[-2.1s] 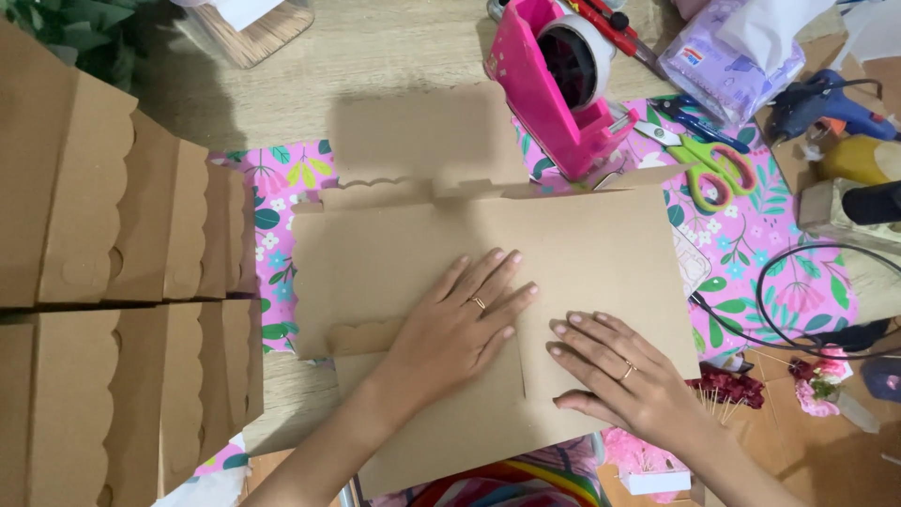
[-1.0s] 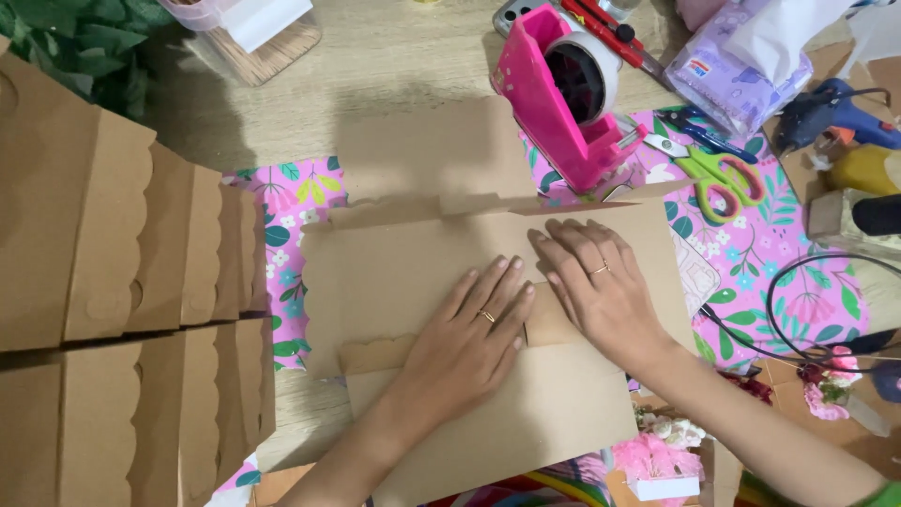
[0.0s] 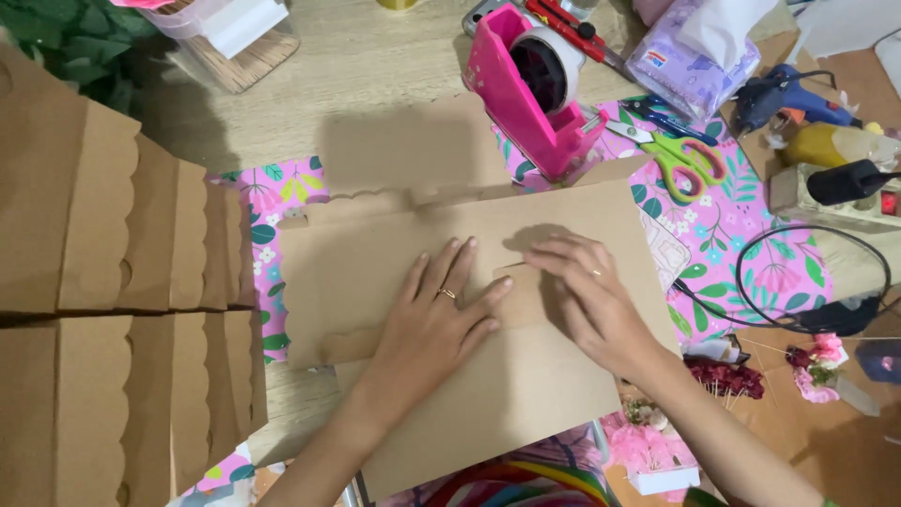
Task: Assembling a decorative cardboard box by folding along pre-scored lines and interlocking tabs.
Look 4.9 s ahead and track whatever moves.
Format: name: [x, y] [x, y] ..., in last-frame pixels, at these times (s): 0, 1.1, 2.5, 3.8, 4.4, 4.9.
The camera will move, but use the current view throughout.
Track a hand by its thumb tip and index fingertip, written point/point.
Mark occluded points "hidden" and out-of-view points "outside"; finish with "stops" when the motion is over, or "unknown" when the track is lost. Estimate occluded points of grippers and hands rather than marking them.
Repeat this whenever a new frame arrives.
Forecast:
brown scalloped cardboard box blank: [472, 275] [460, 277] [470, 285] [477, 277] [475, 267] [490, 279]
left hand: [502, 325]/[514, 285] [588, 302]/[596, 256] [586, 314]/[588, 274] [613, 266]/[600, 263] [579, 202]/[588, 184] [641, 341]/[623, 313]
right hand: [570, 284]/[523, 256] [646, 333]/[671, 294] [705, 323]/[719, 287] [674, 337]/[656, 328] [670, 339]/[659, 339] [658, 343]/[635, 331]

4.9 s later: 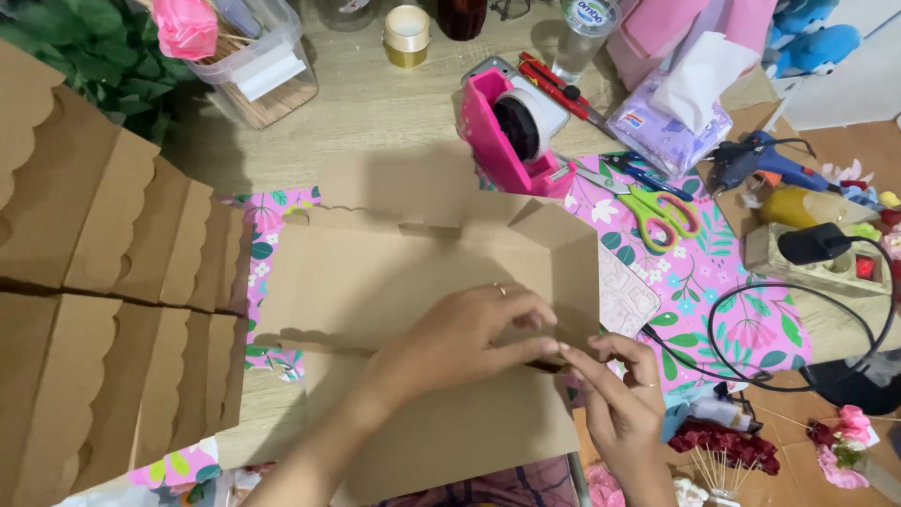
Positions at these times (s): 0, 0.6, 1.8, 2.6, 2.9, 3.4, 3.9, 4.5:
brown scalloped cardboard box blank: [436, 289] [418, 316] [421, 353] [412, 360] [410, 361] [404, 375] [402, 372] [483, 381]
left hand: [555, 351]/[550, 328] [521, 384]/[535, 389] [520, 423]/[568, 409] [537, 433]/[556, 438] [535, 436]/[556, 442] [543, 452]/[550, 437] [547, 437]/[530, 438] outside
right hand: [593, 365]/[568, 350] [541, 405]/[548, 391] [557, 430]/[552, 445] [569, 423]/[561, 441] [572, 418]/[563, 435] [563, 429]/[563, 442] [557, 430]/[574, 432] [658, 399]/[648, 376]

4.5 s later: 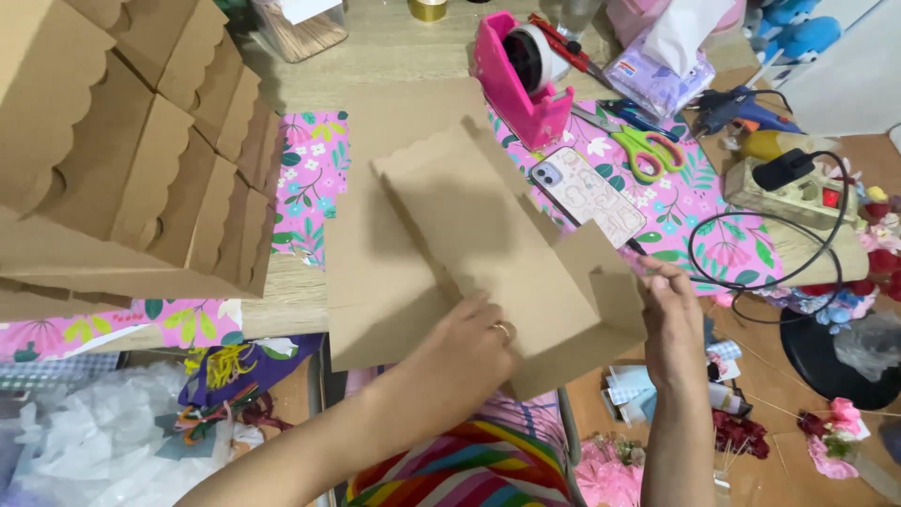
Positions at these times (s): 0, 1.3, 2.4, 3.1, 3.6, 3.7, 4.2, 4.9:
brown scalloped cardboard box blank: [500, 261] [464, 226] [463, 223] [477, 248] [487, 227] [492, 222] [485, 274] [514, 259]
left hand: [487, 364]/[495, 372] [503, 348]/[512, 324] [528, 361]/[509, 333] [482, 361]/[473, 336] [403, 287]/[406, 230] [397, 277]/[400, 216] [416, 269]/[397, 198] [436, 250]/[453, 227]
right hand: [653, 278]/[645, 267] [529, 327]/[542, 340] [510, 337]/[522, 344] [587, 213]/[593, 206] [570, 219]/[585, 183] [575, 224]/[588, 188] [542, 289]/[541, 270] [565, 241]/[582, 228]

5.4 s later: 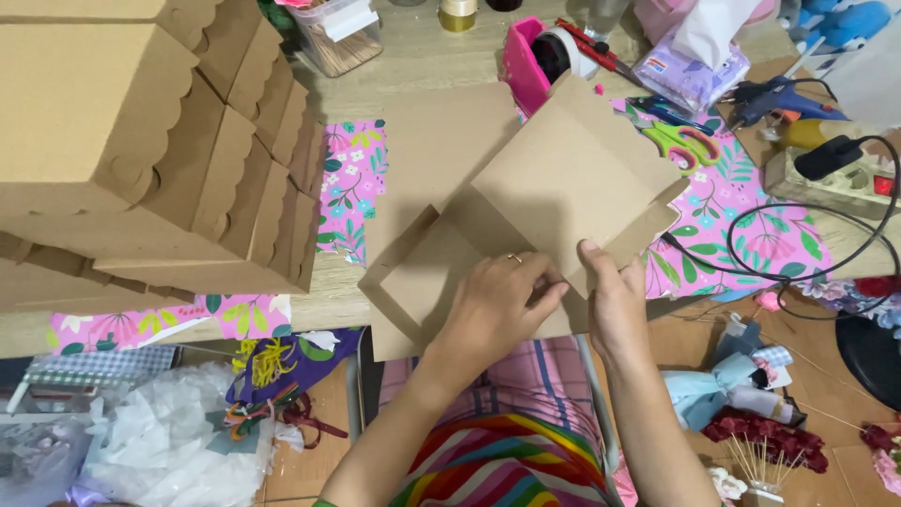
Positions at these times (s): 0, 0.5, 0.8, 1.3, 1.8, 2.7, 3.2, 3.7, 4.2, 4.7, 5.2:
brown scalloped cardboard box blank: [514, 239] [504, 237] [496, 240] [484, 239] [474, 242] [476, 243] [471, 246] [463, 261] [474, 281] [484, 273] [467, 256]
left hand: [563, 288]/[549, 286] [525, 300]/[524, 304] [536, 280]/[538, 282] [517, 293]/[521, 285] [509, 291]/[511, 284] [519, 289]/[524, 293] [529, 286]/[527, 332] [505, 307]/[511, 346] [457, 334]/[467, 308] [470, 350]/[472, 330] [507, 309]/[503, 316]
right hand: [587, 229]/[601, 220] [620, 267]/[570, 253] [545, 307]/[541, 318] [532, 312]/[535, 317] [537, 315]/[540, 313] [543, 302]/[543, 311] [528, 295]/[532, 300] [536, 287]/[541, 283] [528, 216]/[533, 228] [515, 202]/[512, 200] [562, 202]/[555, 170]

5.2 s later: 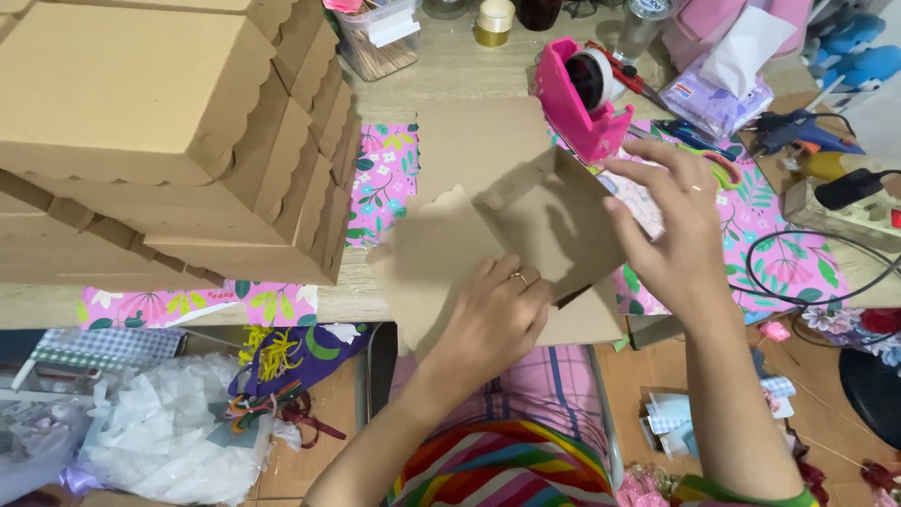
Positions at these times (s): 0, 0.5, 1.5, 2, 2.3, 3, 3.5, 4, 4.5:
brown scalloped cardboard box blank: [507, 246] [521, 249] [514, 260] [515, 256] [516, 257] [512, 257] [503, 256] [509, 262] [530, 273]
left hand: [543, 299]/[538, 305] [569, 295]/[569, 294] [563, 299]/[566, 294] [559, 303]/[558, 298] [562, 303]/[561, 298] [561, 303]/[564, 291] [567, 306]/[566, 295] [556, 293]/[571, 294] [527, 311]/[556, 305]
right hand: [607, 197]/[604, 165] [582, 286]/[593, 281] [588, 301]/[587, 300] [587, 300]/[589, 305] [585, 301]/[588, 306] [575, 306]/[579, 304] [567, 304]/[569, 304] [553, 314]/[570, 307] [592, 277]/[599, 286]

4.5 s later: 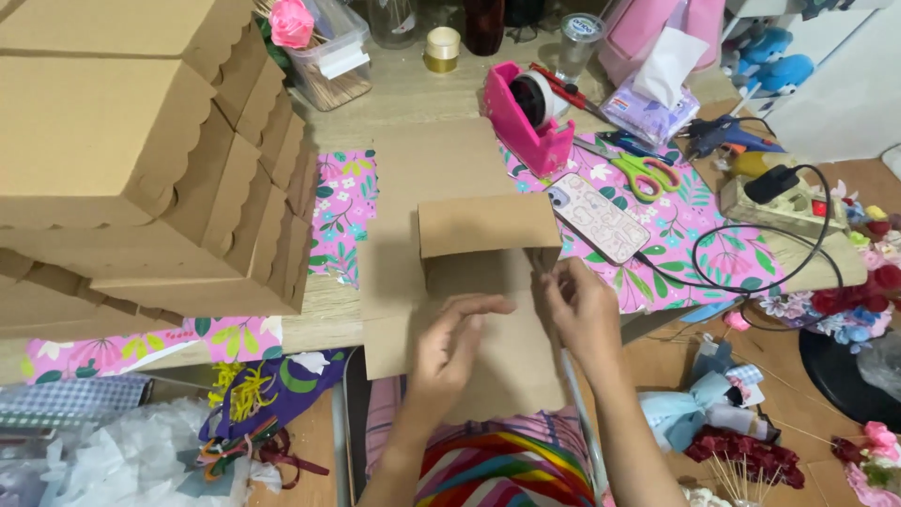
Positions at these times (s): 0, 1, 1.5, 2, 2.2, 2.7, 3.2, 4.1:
brown scalloped cardboard box blank: [490, 282] [473, 262] [476, 259] stops
left hand: [479, 316]/[508, 308] [510, 372]/[532, 347] [546, 348]/[551, 310] [539, 347]/[556, 314] [532, 353]/[552, 311] [548, 341]/[545, 315] [550, 336]/[554, 310] [553, 342]/[553, 311]
right hand: [548, 280]/[556, 288] [557, 345]/[561, 333] [560, 354]/[567, 343] [564, 364]/[569, 358] [560, 347]/[564, 346] [556, 318]/[574, 296] [569, 316]/[564, 317] [570, 307]/[566, 319]

